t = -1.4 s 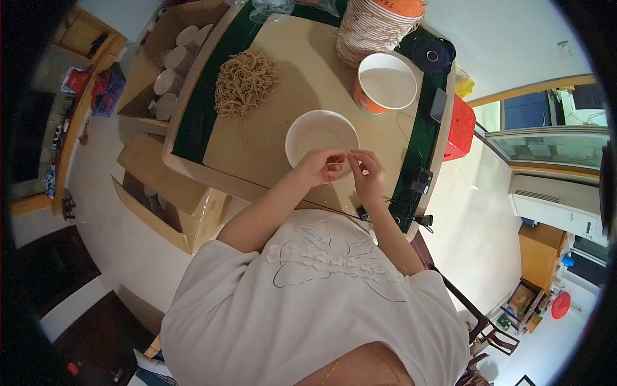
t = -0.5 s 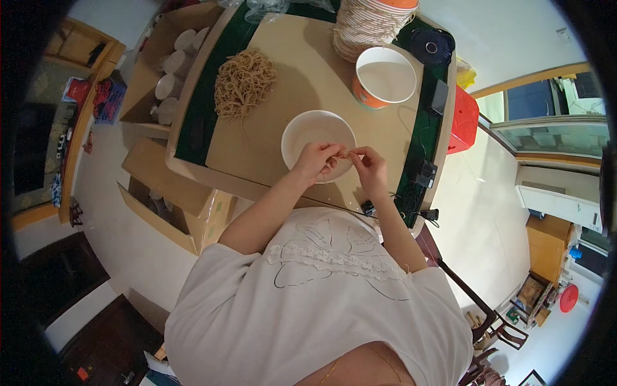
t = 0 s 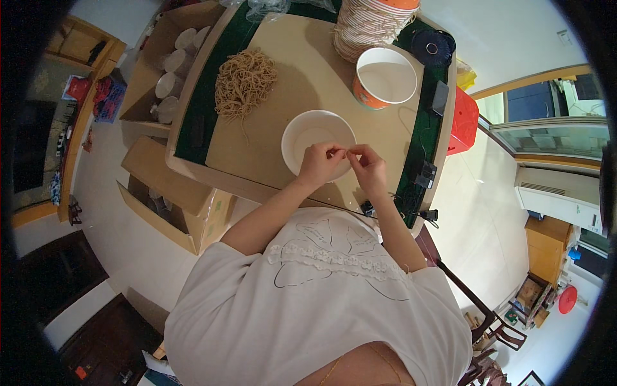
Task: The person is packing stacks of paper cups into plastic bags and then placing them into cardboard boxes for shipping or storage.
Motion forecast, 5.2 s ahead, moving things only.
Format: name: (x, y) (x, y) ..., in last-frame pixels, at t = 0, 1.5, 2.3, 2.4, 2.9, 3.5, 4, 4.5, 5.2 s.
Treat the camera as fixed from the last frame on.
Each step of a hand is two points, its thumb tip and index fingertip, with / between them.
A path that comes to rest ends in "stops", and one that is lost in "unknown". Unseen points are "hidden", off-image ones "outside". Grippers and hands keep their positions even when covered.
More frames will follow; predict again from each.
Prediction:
orange Halloween paper bucket: (317, 139) (317, 165) (308, 158) (309, 153) (324, 171) (334, 108) stops
piece of twine: (346, 151) (345, 150) (377, 177) (385, 179) (355, 150) (316, 116) (321, 139) (311, 127) (311, 131)
left hand: (343, 153)/(343, 150) (341, 153)/(338, 153) (372, 179)/(372, 182) (378, 183)/(376, 183) (339, 141)/(341, 149) (302, 132)/(311, 136) (321, 166)/(326, 168) (318, 165)/(316, 152) (338, 163)/(335, 161)
right hand: (349, 156)/(352, 152) (353, 152)/(354, 147) (348, 186)/(351, 164) (338, 189)/(342, 162) (340, 140)/(332, 132) (335, 134)/(329, 122) (366, 160)/(360, 159) (360, 155)/(356, 143) (348, 164)/(346, 159)

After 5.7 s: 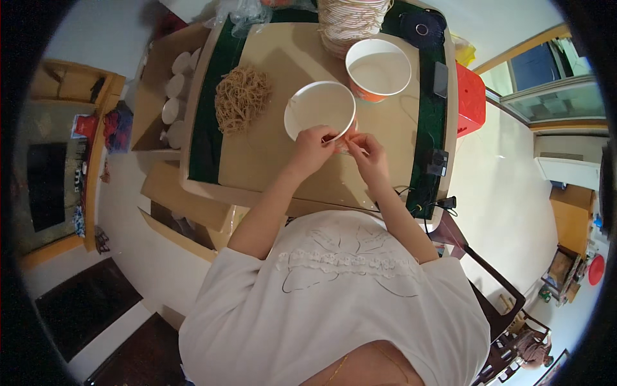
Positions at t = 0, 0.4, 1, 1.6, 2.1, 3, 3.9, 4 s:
orange Halloween paper bucket: (321, 114) (325, 117) (326, 122) (321, 131) (322, 139) (321, 138) stops
piece of twine: (318, 124) (329, 139) (329, 142) (345, 161) (349, 153) (346, 158) (344, 150) (344, 149)
left hand: (336, 142)/(338, 135) (340, 144)/(345, 132) (343, 156)/(350, 144) (341, 146)/(341, 145) (345, 146)/(345, 145) (337, 156)/(336, 149) (347, 158)/(344, 153) (350, 158)/(347, 154)
right hand: (349, 144)/(352, 143) (348, 140)/(350, 139) (350, 147)/(351, 147) (353, 166)/(352, 163) (359, 150)/(355, 147) (361, 148)/(356, 146) (349, 152)/(351, 149) (350, 150)/(352, 147)

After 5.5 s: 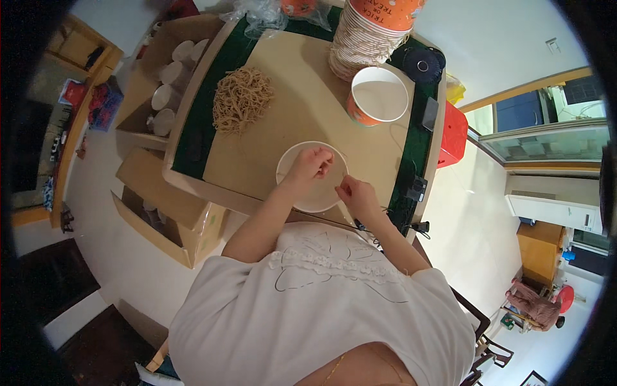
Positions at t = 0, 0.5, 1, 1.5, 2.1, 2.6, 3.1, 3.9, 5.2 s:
orange Halloween paper bucket: (312, 179) (311, 179) (288, 172) (294, 172) (290, 172) (294, 172) (297, 174) (297, 170) (300, 167)
piece of twine: (338, 171) (312, 162) (282, 167) (326, 194) (314, 193) (319, 185) (317, 175) (318, 184) (288, 165)
left hand: (331, 160)/(333, 163) (281, 166)/(281, 163) (308, 187)/(317, 167) (320, 193)/(317, 190) (304, 192)/(302, 190) (316, 190)/(312, 180) (327, 189)/(323, 180) (318, 190)/(316, 190) (322, 192)/(325, 190)
right hand: (339, 189)/(345, 189) (342, 196)/(346, 193) (344, 201)/(344, 189) (341, 200)/(341, 196) (325, 183)/(327, 181) stops

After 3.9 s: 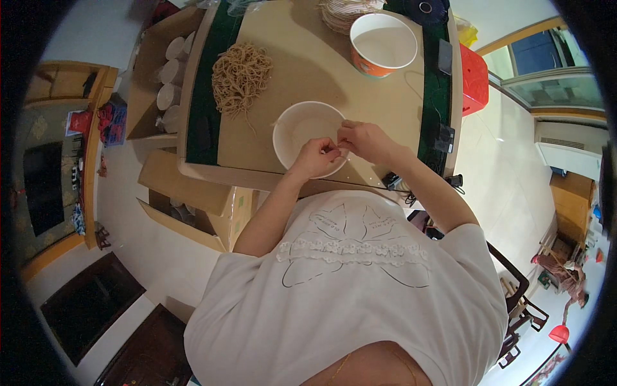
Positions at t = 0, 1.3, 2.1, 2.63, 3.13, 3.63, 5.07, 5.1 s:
piece of twine: (335, 148) (298, 133) (332, 151) (333, 151) (340, 140) (344, 140) (340, 134) (340, 133)
left hand: (336, 154)/(335, 154) (340, 155)/(343, 153) (334, 138)/(337, 142) (337, 138)/(340, 139) (337, 138)/(340, 137) stops

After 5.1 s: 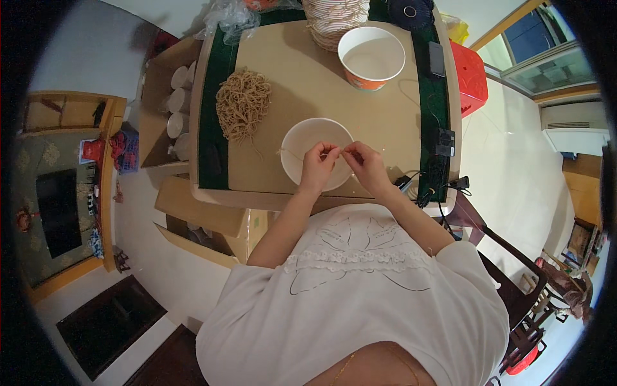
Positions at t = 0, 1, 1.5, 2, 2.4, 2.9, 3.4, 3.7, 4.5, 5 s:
orange Halloween paper bucket: (316, 150) (319, 160) (321, 162) (333, 175) (343, 147) hidden outside outside outside outside
orange Halloween paper bucket: (370, 58) (370, 58) (370, 58) (370, 58) (370, 58) (370, 58) (370, 58) (370, 58) (363, 90) (348, 131)
piece of twine: (340, 151) (337, 155) (346, 162) (338, 159) (293, 110) outside outside (347, 1) hidden hidden
left hand: (338, 150)/(338, 152) (333, 148)/(330, 149) (339, 170)/(335, 170) (312, 156)/(314, 158) (276, 112)/(281, 117) outside outside (343, 22)/(346, 13) (252, 142)/(252, 142) (257, 101)/(255, 107)
right hand: (346, 156)/(349, 152) (347, 158)/(349, 154) (354, 163)/(356, 159) (363, 163)/(363, 156) (386, 136)/(380, 114) unknown

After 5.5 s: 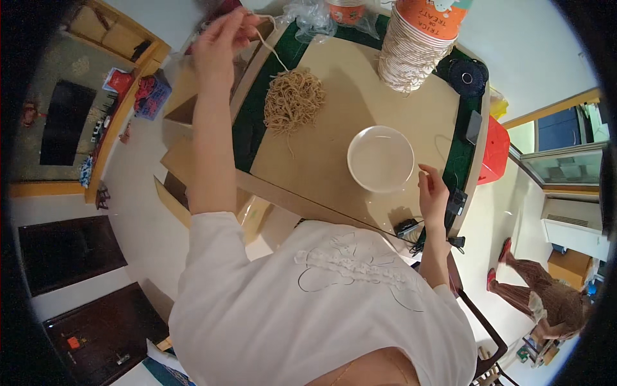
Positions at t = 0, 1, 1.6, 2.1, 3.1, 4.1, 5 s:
orange Halloween paper bucket: (381, 159) (381, 159) (381, 159) (372, 150) (378, 158) (368, 134) (368, 139)
piece of twine: (271, 47) (361, 200) (391, 215) (396, 212) (388, 208) (385, 211) (382, 206)
left hand: (243, 18)/(251, 18) (360, 213)/(358, 210) (376, 215)/(375, 214) (394, 179)/(395, 171) (378, 166)/(384, 156) (379, 156)/(382, 150) (384, 163)/(389, 155)
right hand: (422, 174)/(422, 168) (365, 203)/(358, 204) (416, 190)/(413, 192) (420, 185)/(419, 184) (399, 170)/(398, 170) (383, 178)/(386, 175) (396, 165)/(398, 162)

